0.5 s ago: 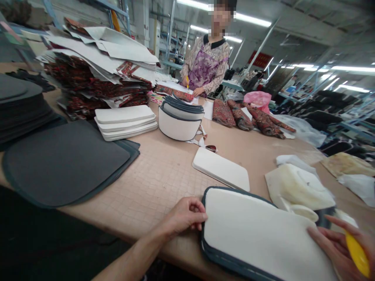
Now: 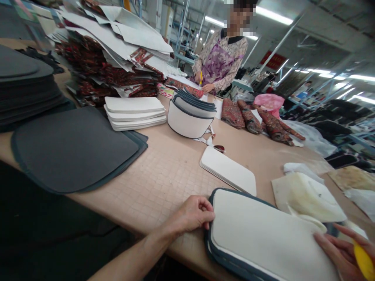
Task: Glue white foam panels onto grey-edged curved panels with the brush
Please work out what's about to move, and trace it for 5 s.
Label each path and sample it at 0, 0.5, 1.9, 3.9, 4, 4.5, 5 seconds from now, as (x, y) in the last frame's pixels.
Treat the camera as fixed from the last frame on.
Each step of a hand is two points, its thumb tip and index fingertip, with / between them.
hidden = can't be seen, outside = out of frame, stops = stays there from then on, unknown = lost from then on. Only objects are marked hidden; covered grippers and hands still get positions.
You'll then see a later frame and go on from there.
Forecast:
yellow-handled glue brush: hidden hidden (313, 244) hidden (261, 218) (294, 233) (283, 232)
white foam panel: (271, 238) (266, 240) (257, 228) (245, 220) (243, 222) stops
left hand: (214, 218)/(213, 216) (211, 218)/(213, 216) (263, 223)/(274, 227) (223, 232)/(233, 215) (222, 227)/(234, 213) (213, 216)/(226, 210) (255, 226)/(257, 207)

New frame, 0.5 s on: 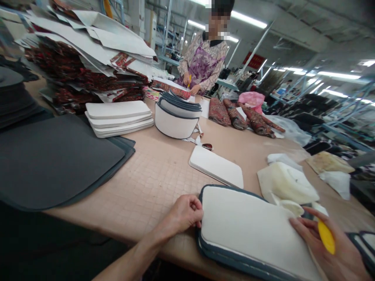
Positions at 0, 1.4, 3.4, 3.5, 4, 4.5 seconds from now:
yellow-handled glue brush: hidden (291, 226) hidden (246, 209) (275, 219) (267, 219)
white foam panel: (251, 229) (244, 219) (233, 213) (231, 216) stops
left hand: (201, 216)/(202, 213) (245, 214)/(255, 215) (214, 228)/(221, 210) (212, 223)/(222, 208) (203, 213)/(215, 206) (242, 218)/(243, 199)

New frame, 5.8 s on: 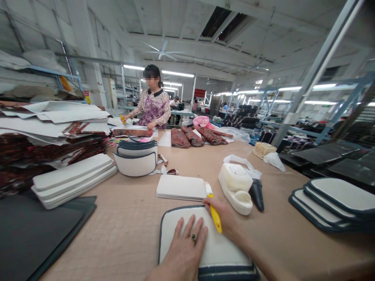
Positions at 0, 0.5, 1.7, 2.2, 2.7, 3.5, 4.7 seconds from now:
yellow-handled glue brush: (214, 212) (204, 214) (220, 215) (215, 197) (209, 178) (246, 217) (262, 192)
grey-edged curved panel: (136, 164) (136, 164) (136, 164) (134, 167) (144, 167) (206, 230) (199, 219)
left hand: (211, 272)/(211, 229) (204, 241)/(203, 213) (191, 240)/(190, 213) (134, 160)/(138, 154) (138, 161)/(137, 164) (174, 217)/(177, 201) (201, 233)/(198, 200)
right hand: (208, 206)/(204, 208) (199, 209)/(193, 207) (215, 209)/(209, 208) unknown

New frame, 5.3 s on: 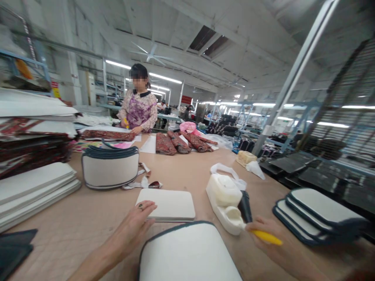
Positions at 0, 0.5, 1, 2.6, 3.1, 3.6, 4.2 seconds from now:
yellow-handled glue brush: (261, 234) (185, 173) (162, 178) (220, 196) (170, 222) (246, 213) outside
left hand: (153, 217)/(161, 208) (147, 228)/(155, 219) (149, 231)/(154, 217) (147, 246)/(156, 243) outside unknown
right hand: (253, 234)/(247, 231) (176, 176)/(177, 180) (155, 180)/(156, 184) (202, 199)/(203, 200) (161, 229)/(160, 237) (232, 212)/(234, 215) outside

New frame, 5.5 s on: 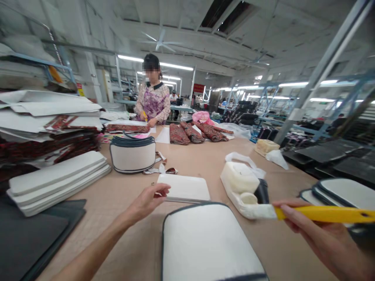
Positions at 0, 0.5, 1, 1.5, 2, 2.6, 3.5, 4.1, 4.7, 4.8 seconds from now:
yellow-handled glue brush: hidden (214, 177) (207, 178) (203, 180) (247, 174) (290, 215) (283, 211) (267, 220) (259, 220) (260, 221)
white foam panel: (184, 187) (184, 189) (184, 190) (182, 180) (199, 176) (235, 227) (236, 235) (213, 237) (204, 238) (205, 238)
left hand: (165, 202)/(172, 192) (156, 197)/(164, 180) (153, 192)/(167, 182) (158, 174)/(164, 164) (152, 157)/(159, 155) (167, 244)/(161, 213) (164, 270)/(159, 224) (165, 254)/(159, 216) (172, 247)/(155, 211) (172, 247)/(155, 211)

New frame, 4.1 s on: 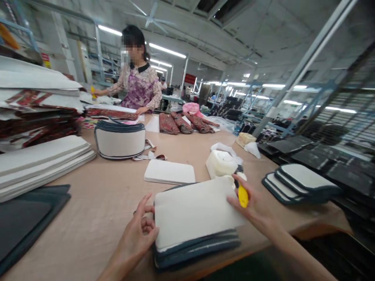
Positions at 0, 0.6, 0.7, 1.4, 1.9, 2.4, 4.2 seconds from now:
yellow-handled glue brush: (242, 194) (236, 195) (236, 196) (233, 200) (217, 199) (223, 192) (231, 191)
white foam panel: (198, 211) (194, 211) (194, 212) (192, 214) (184, 203) (192, 201) (192, 211)
left hand: (157, 226)/(151, 196) (164, 219)/(147, 192) (164, 219)/(147, 192) (160, 217)/(168, 201) (195, 216)/(206, 204) (214, 201)/(208, 178) (162, 203)/(168, 179)
right hand: (230, 195)/(232, 177) (228, 194)/(228, 179) (227, 195)/(227, 180) (225, 200)/(221, 188) (215, 206)/(208, 200) (214, 192)/(213, 183) (219, 195)/(223, 188)

